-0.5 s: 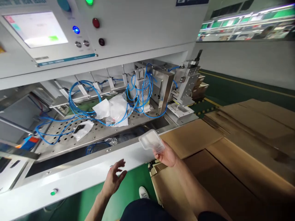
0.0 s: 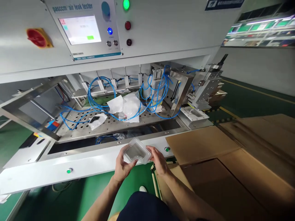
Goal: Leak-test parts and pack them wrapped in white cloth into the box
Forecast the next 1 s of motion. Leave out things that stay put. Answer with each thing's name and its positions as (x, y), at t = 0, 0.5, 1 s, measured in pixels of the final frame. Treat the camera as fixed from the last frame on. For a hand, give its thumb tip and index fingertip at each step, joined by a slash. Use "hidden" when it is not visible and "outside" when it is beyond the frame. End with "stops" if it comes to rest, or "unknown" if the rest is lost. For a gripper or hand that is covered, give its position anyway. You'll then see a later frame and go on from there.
clear plastic rectangular part: (137, 152) (137, 150) (154, 142)
left hand: (136, 159)/(128, 146) (137, 156)/(129, 145) (128, 153)/(126, 145)
right hand: (152, 149)/(144, 149) (142, 154)/(147, 144) (156, 147)/(162, 139)

